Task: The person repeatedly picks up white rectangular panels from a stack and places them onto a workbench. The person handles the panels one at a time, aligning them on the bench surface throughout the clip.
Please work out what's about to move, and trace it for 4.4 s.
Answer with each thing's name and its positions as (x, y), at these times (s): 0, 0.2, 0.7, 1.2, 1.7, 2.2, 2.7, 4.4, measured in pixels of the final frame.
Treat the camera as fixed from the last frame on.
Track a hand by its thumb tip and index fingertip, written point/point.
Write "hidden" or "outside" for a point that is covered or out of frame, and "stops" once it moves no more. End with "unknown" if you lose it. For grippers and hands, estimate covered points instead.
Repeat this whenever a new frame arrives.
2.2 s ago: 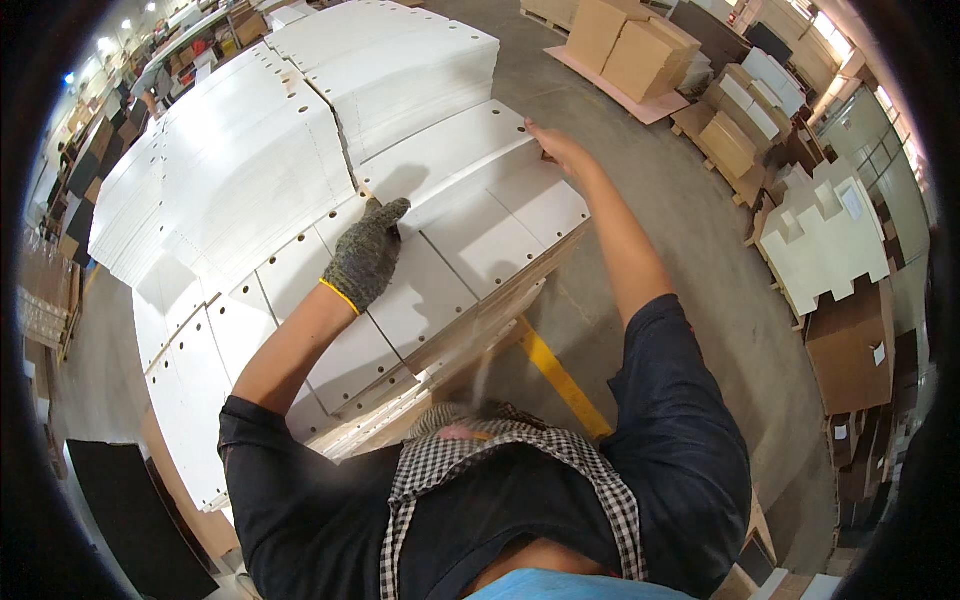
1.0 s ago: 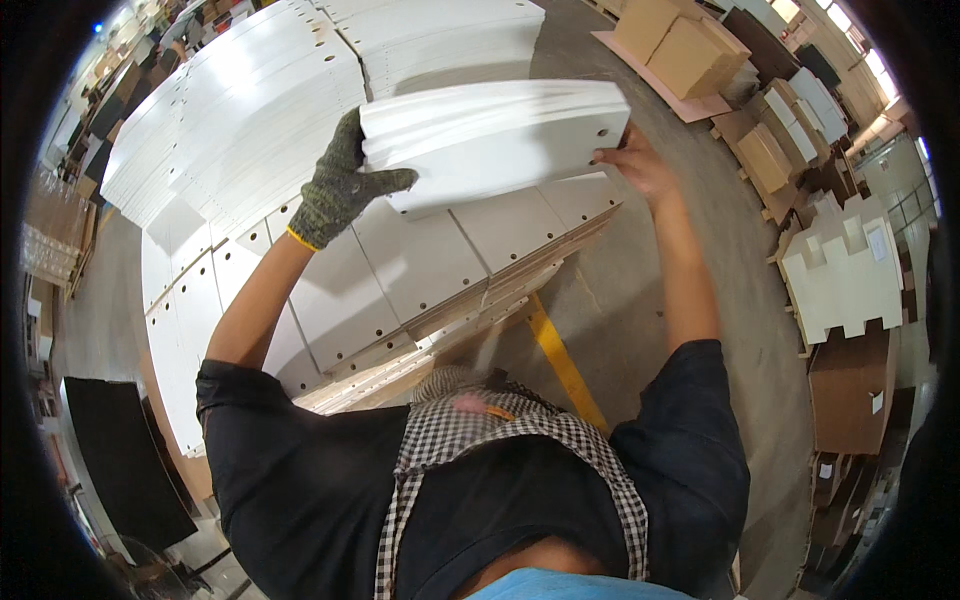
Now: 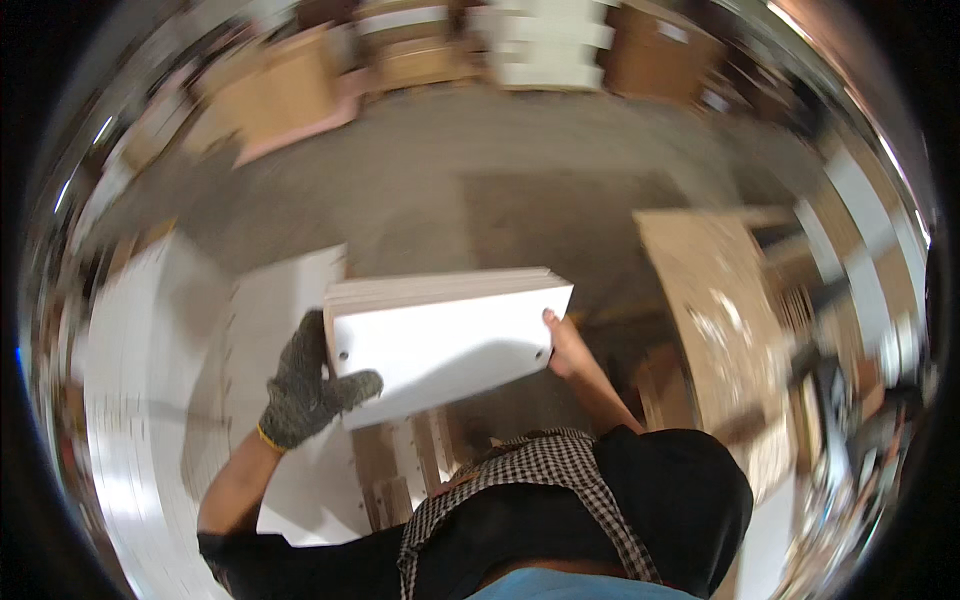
bundle of white panels: (444, 339) (620, 390) (742, 552) outside outside outside outside outside
left hand: (375, 383)/(344, 319) (535, 374)/(540, 322) (735, 507)/(748, 482) outside outside outside outside outside
right hand: (532, 302)/(527, 300) (646, 402)/(624, 389) (712, 571)/(701, 561) outside outside outside outside (780, 566)/(773, 561)

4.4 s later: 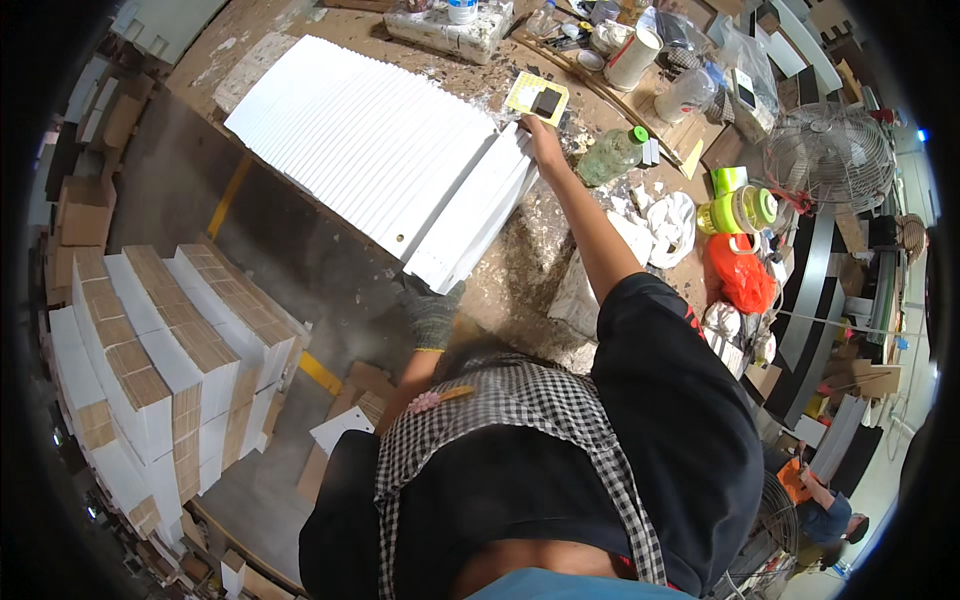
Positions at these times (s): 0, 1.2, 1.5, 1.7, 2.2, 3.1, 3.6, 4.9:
left hand: (460, 281)/(411, 265) (454, 263)/(396, 258) (454, 256)/(394, 256) (449, 259)/(386, 253) (362, 395)/(351, 387) (263, 390)/(265, 388) (249, 418)/(254, 417) (154, 530)/(153, 526)
right hand: (527, 114)/(517, 120) (494, 123)/(490, 127) (499, 121)/(495, 125) (514, 104)/(507, 104) (514, 198)/(498, 206) (203, 306)/(226, 328) (163, 345)/(156, 340) (140, 490)/(142, 490)

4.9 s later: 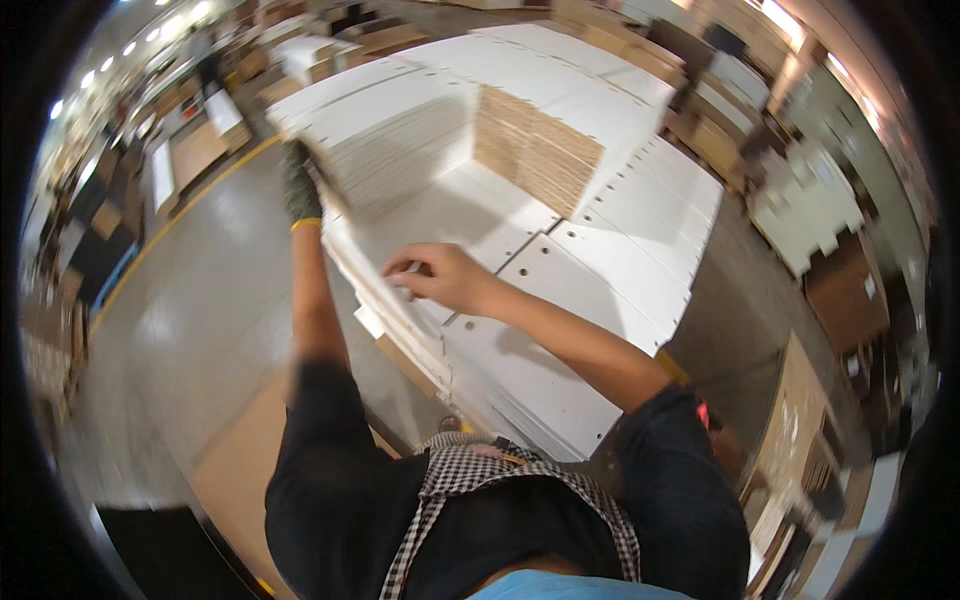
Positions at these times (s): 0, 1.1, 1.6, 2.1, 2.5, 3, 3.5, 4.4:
bundle of white panels: (387, 117) (396, 136) (484, 254) (686, 500) outside outside outside outside
left hand: (290, 148)/(298, 137) (300, 180)/(302, 165) (424, 292)/(430, 278) (637, 519)/(645, 498) outside outside outside outside
right hand: (397, 279)/(391, 273) (398, 125)/(396, 135) (511, 299)/(521, 242) outside/(718, 565) outside outside outside outside

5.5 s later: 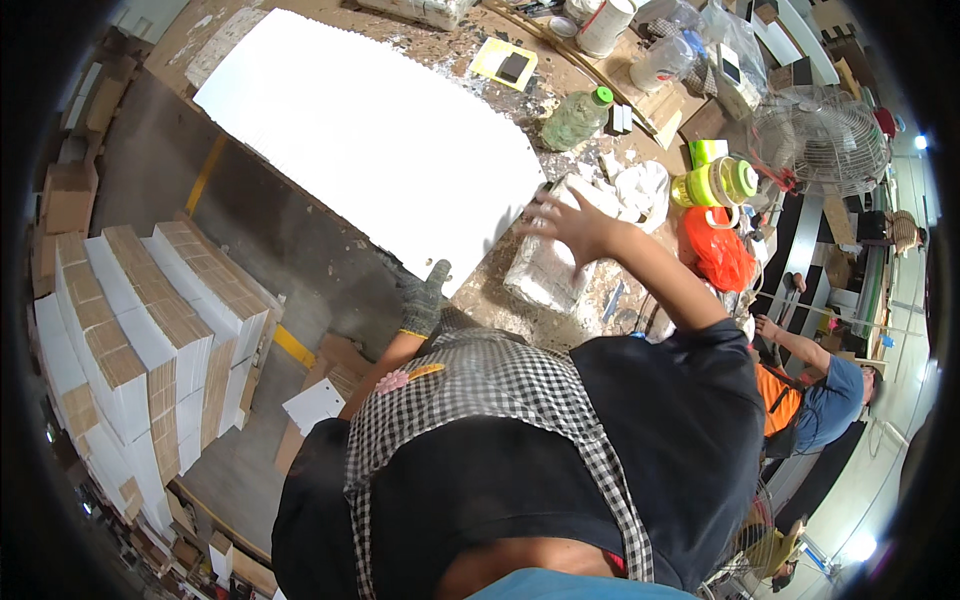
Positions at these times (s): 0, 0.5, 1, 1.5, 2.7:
white cloth rag: (639, 192) (639, 192) (639, 192) (639, 192) (445, 151)
left hand: (449, 264)/(408, 247) (450, 261)/(395, 247) (448, 255)/(394, 245) (434, 244)/(380, 238) (459, 260)/(386, 243)
right hand: (571, 278)/(520, 221) (565, 277)/(521, 251) (550, 287)/(534, 225) (520, 134)/(524, 125) (458, 139)/(470, 101)

